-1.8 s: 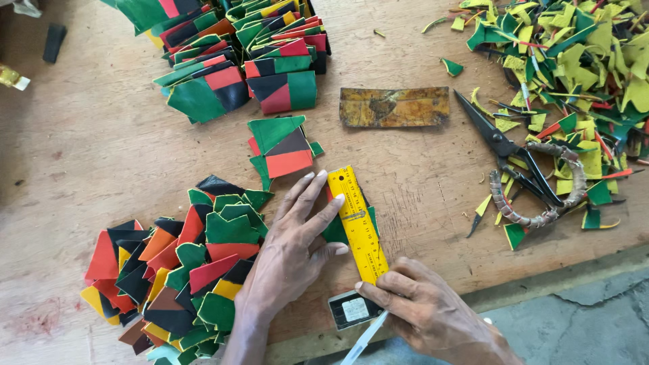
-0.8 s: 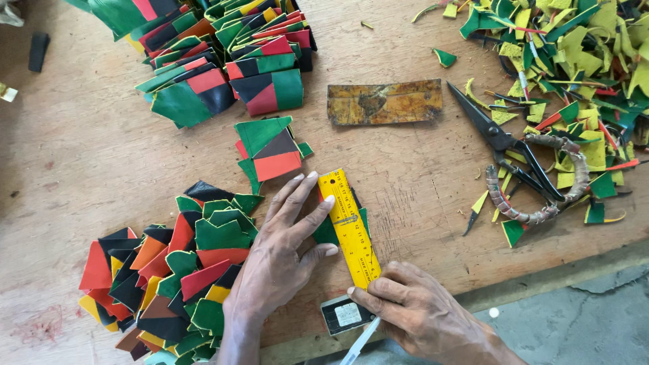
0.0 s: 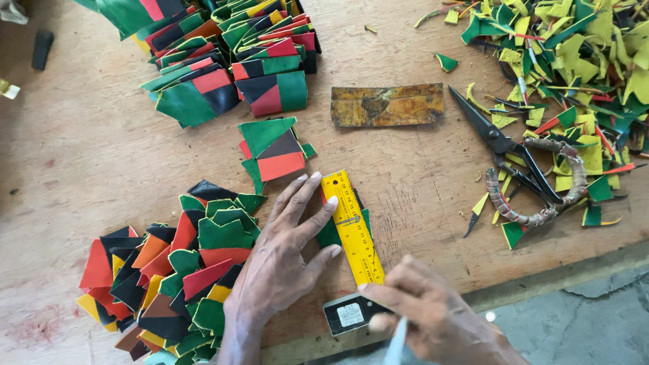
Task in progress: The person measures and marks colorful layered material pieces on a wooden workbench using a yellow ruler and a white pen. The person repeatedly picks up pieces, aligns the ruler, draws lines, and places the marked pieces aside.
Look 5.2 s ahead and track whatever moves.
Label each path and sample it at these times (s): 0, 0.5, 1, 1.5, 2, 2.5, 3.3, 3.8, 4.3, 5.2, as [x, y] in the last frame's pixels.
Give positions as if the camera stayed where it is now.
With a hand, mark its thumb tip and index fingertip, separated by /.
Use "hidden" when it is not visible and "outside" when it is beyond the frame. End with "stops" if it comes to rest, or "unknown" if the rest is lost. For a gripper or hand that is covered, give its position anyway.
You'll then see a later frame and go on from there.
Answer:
yellow try-square ruler with black handle: [357, 242] [360, 245] [357, 243] [355, 243] [354, 243] [416, 217] [424, 211] [422, 213] [360, 239] [360, 236]
white pen: [398, 340] [428, 198] [421, 199] [435, 232] [456, 284] [395, 294] [421, 299] [421, 302] [360, 344] [368, 341]
green, black and red patchwork piece: [333, 227] [335, 227] [331, 225] [332, 227] [331, 227] [341, 217] [345, 245] [347, 234] [351, 209] [352, 206]
left hand: [335, 255]/[336, 200] [351, 244]/[339, 197] [349, 247]/[345, 201] [348, 246]/[344, 200] [346, 248]/[344, 200] [348, 253]/[325, 178] [336, 280]/[356, 223] [334, 271]/[354, 209] [338, 239]/[335, 188] [335, 236]/[342, 197]
right hand: [372, 328]/[359, 291] [379, 195]/[380, 184] [373, 195]/[374, 187] [384, 227]/[384, 217] [399, 266]/[396, 261] [397, 302]/[399, 259] [409, 294]/[409, 254] [411, 294]/[410, 255] [381, 321]/[354, 284] [388, 319]/[358, 284]

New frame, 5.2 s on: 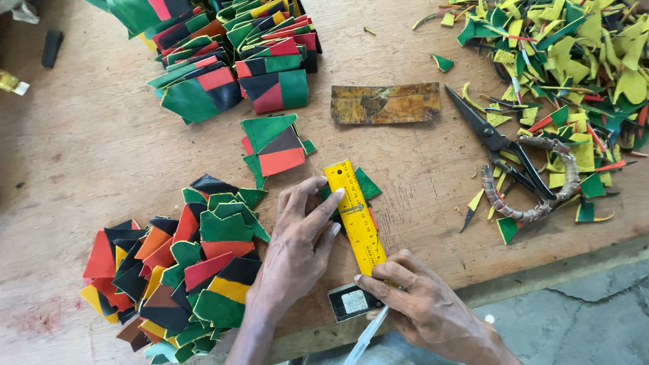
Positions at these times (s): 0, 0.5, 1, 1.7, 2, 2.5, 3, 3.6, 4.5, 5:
white pen: [367, 336] [373, 333] [375, 331] [375, 331] [375, 331] [444, 305] [418, 182] [430, 228] [438, 236] [444, 248]
left hand: [335, 232]/[342, 193] [335, 231]/[341, 197] [337, 230]/[341, 200] [336, 230]/[343, 198] [336, 230]/[343, 197] [358, 237]/[342, 198] stops
right hand: [387, 315]/[358, 279] [391, 316]/[362, 281] [390, 313]/[363, 280] [389, 314]/[363, 279] [390, 311]/[362, 280] [399, 279]/[385, 253] [375, 180]/[369, 172] [385, 217]/[381, 210] [394, 227]/[390, 221] [396, 235]/[390, 232]

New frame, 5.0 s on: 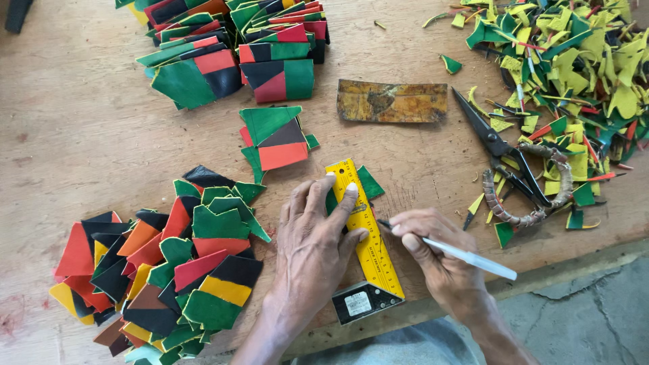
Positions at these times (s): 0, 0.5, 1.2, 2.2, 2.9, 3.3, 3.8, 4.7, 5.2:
yellow try-square ruler with black handle: [364, 232] [364, 233] [397, 231] [442, 214] [415, 200] [414, 196] [419, 203] [413, 216] [360, 232]
white pen: [452, 251] [443, 221] [372, 295] [410, 277] [405, 272] [412, 277] [421, 288] [406, 328] [360, 339]
green, black and red patchwork piece: [355, 200] [354, 200] [354, 206] [282, 152] stops
black, yellow and green striped piece: [225, 291] [225, 291] [225, 291] hidden [242, 296] [273, 294] [338, 240] [356, 212] [354, 205]
left hand: [361, 237]/[351, 190] [361, 237]/[350, 190] [339, 225]/[325, 177] [271, 214]/[254, 165] [238, 303]/[231, 261] [260, 292]/[249, 274] [331, 285]/[340, 207] [344, 244]/[344, 201] [338, 237]/[347, 192]
right hand: [403, 238]/[397, 233] [394, 209]/[387, 202] [384, 304]/[384, 272] [400, 294]/[408, 245] [400, 279]/[393, 233] [394, 278]/[394, 234] [404, 289]/[401, 247] [390, 305]/[392, 262] [376, 315]/[351, 280]

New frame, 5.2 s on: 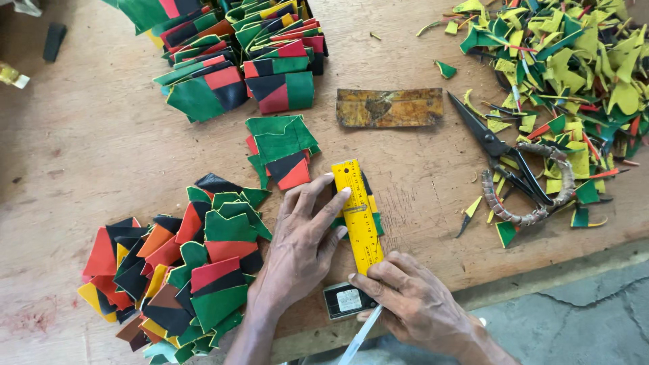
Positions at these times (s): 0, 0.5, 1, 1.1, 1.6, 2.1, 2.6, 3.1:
white pen: [362, 335] [365, 332] [363, 331] [363, 331] [489, 263] [443, 200] [426, 187] [438, 219]
left hand: [340, 236]/[348, 192] [342, 233]/[351, 192] [354, 239]/[350, 193] [356, 241]/[350, 192] [357, 242]/[360, 199] stops
right hand: [379, 313]/[353, 278] [385, 311]/[356, 276] [383, 313]/[358, 276] [384, 312]/[358, 275] [432, 241]/[415, 225] [392, 196]/[392, 186] [380, 182]/[381, 174] [387, 212]/[389, 202]

